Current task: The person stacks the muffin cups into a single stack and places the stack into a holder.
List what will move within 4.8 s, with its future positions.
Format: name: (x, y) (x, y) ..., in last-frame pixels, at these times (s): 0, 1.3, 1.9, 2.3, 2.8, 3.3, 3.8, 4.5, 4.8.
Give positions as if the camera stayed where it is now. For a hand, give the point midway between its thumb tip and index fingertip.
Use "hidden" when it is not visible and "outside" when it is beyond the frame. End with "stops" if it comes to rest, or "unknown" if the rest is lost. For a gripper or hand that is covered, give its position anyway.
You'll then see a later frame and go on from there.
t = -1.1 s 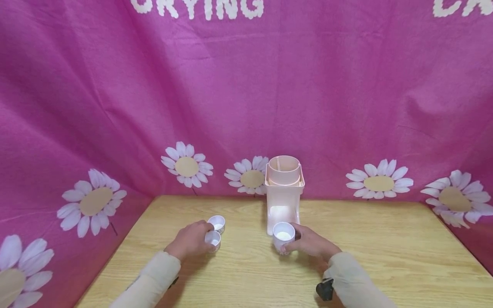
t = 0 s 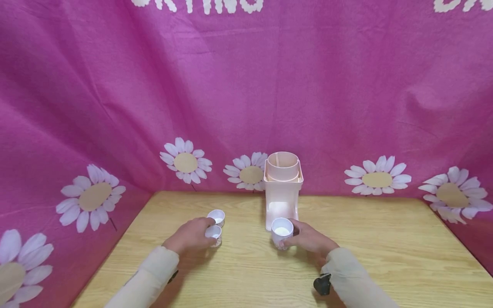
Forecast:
white patterned muffin cup: (213, 234) (268, 212) (281, 219) (282, 222) (283, 226) hidden hidden hidden hidden
left hand: (220, 230) (273, 205) (286, 213) (286, 215) (288, 219) (270, 208) (240, 206) (223, 211) (223, 211)

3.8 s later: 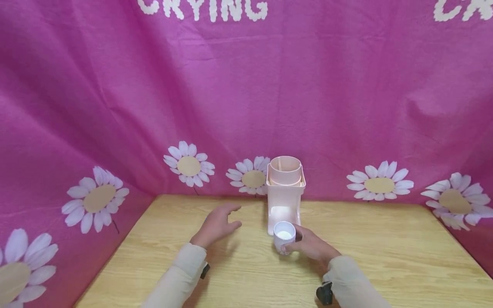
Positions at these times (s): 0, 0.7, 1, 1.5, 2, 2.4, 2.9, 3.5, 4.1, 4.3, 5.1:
white patterned muffin cup: (219, 222) (220, 221) (220, 219) (220, 220) (220, 218) (221, 217) (233, 211) (254, 214) (279, 217) (285, 220) (287, 227)
left hand: (243, 210) (225, 215) (225, 214) (224, 216) (225, 213) (227, 213) (239, 208) (260, 213) (282, 216) (288, 218) (289, 225)

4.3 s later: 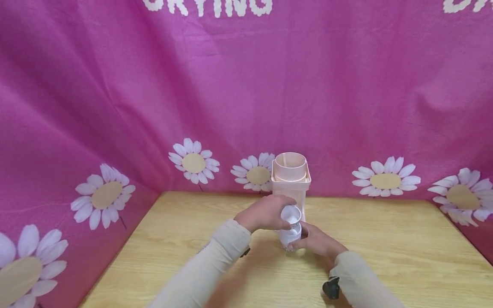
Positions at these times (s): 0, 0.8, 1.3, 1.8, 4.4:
stack of white muffin cups: (290, 235) (291, 237) (290, 238) (290, 233) (345, 186)
left hand: (294, 214) (294, 221) (292, 220) (272, 214) unknown
right hand: (288, 232) (288, 233) (288, 233) (288, 233) (339, 181)

